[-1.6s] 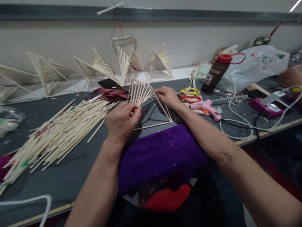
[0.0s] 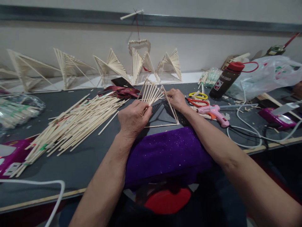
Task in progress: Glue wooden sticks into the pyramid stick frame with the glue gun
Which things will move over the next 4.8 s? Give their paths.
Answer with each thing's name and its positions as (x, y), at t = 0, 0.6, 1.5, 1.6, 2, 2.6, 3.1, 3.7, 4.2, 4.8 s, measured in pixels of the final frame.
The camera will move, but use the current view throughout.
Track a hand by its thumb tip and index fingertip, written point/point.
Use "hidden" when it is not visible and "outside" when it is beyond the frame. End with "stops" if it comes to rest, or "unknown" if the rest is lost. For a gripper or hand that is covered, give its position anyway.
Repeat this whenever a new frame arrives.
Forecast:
right hand: (166, 97)/(163, 96) (175, 88)/(176, 92) (166, 95)/(164, 96) (166, 95)/(163, 95) (165, 95)/(163, 96) (168, 95)/(166, 95) stops

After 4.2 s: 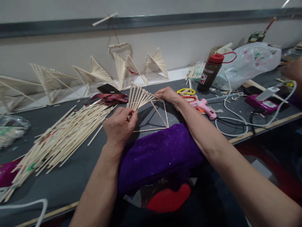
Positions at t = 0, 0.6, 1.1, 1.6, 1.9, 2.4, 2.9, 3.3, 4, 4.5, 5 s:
wooden stick pyramid frame: (143, 106) (143, 106) (142, 106) (143, 106) (143, 106) (143, 107) (142, 107) (144, 107) (131, 105) (139, 106) (144, 106)
left hand: (134, 112)/(134, 112) (134, 112)/(133, 112) (134, 112)/(134, 113) (134, 112)/(133, 112) (134, 112)/(133, 112) (136, 113)/(134, 111) (129, 108)/(129, 105) (140, 106)/(143, 108) (129, 97)/(135, 96) (147, 102)/(146, 97) (149, 99)/(151, 99)
right hand: (155, 97)/(154, 98) (155, 98)/(154, 99) (155, 97)/(154, 98) (155, 97)/(154, 98) (156, 97)/(154, 98) (155, 97)/(153, 98) (155, 97)/(153, 98) (155, 95)/(153, 97) (159, 60)/(155, 73) (150, 94)/(151, 98) (151, 95)/(155, 103)

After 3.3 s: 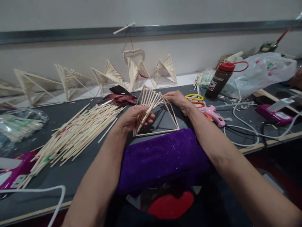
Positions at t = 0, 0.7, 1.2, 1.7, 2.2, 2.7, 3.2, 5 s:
wooden stick pyramid frame: (153, 110) (143, 107) (151, 108) (156, 109) (154, 104) (153, 109) (151, 108) (156, 100)
left hand: (150, 108)/(153, 111) (141, 99)/(147, 99) (158, 105)/(157, 100) (162, 102)/(162, 103) (158, 90)/(156, 92) (156, 98)/(154, 98) (156, 101)/(154, 99) (164, 103)/(162, 97)
right hand: (164, 99)/(162, 100) (173, 67)/(168, 78) (163, 98)/(162, 102) (163, 99)/(166, 107) (163, 96)/(165, 104) (157, 104)/(163, 109) (155, 113)/(161, 110) (158, 76)/(152, 89)

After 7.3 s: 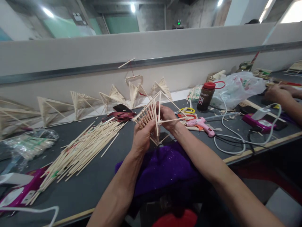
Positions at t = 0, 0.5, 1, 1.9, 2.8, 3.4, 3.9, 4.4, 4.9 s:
wooden stick pyramid frame: (153, 117) (148, 126) (144, 126) (144, 127) (144, 126) (143, 126) stops
left hand: (158, 118)/(155, 111) (149, 117)/(150, 115) (149, 118)/(148, 116) (148, 122)/(147, 119) (147, 120)/(147, 119) (145, 122)/(144, 120) (143, 121)/(144, 123) (137, 122)/(138, 123) (141, 125)/(142, 127)
right hand: (155, 101)/(150, 109) (151, 117)/(147, 117) (153, 125)/(147, 119) (149, 125)/(150, 122) (150, 122)/(152, 124) (163, 106)/(165, 109) (168, 112)/(169, 115) (167, 119)/(164, 119) (164, 123)/(163, 123)

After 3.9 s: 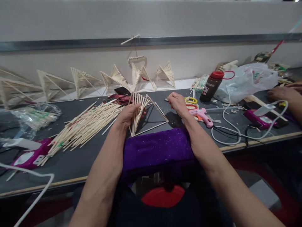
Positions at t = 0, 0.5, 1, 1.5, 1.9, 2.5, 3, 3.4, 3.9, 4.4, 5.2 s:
wooden stick pyramid frame: (143, 112) (143, 112) (142, 112) (143, 111) (143, 112) (146, 111) (147, 111) (143, 108) (131, 106) (131, 104) (124, 101)
left hand: (143, 105)/(143, 107) (137, 105)/(137, 106) (140, 108)/(141, 111) (141, 107)/(142, 111) (142, 108)/(144, 112) (142, 107)/(145, 113) (142, 107)/(144, 111) (137, 105)/(139, 107) (125, 103)/(130, 104) (124, 101)/(129, 104) (118, 99)/(123, 103)
right hand: (168, 98)/(169, 102) (167, 106)/(164, 106) (164, 110)/(162, 110) (173, 115)/(170, 114) (168, 113)/(167, 113) (182, 100)/(186, 100) (255, 72)/(248, 68) (231, 81)/(230, 76) outside/(279, 68) (173, 121)/(170, 109) (225, 96)/(225, 96)

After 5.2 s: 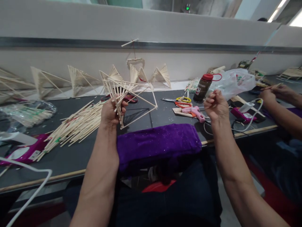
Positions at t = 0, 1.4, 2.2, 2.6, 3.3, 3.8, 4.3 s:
wooden stick pyramid frame: (124, 97) (126, 96) (140, 107) (142, 107) (133, 103) (128, 101) (127, 101)
left hand: (119, 95)/(123, 99) (118, 96)/(124, 99) (135, 99)/(138, 103) (138, 100)/(140, 103) (128, 97)/(133, 99) (122, 95)/(128, 98) (122, 94)/(127, 98)
right hand: (213, 93)/(213, 93) (183, 114)/(181, 115) (173, 120)/(173, 121) (169, 119)/(169, 118) (169, 113)/(167, 114) (157, 110)/(157, 111) (156, 108)/(156, 108)

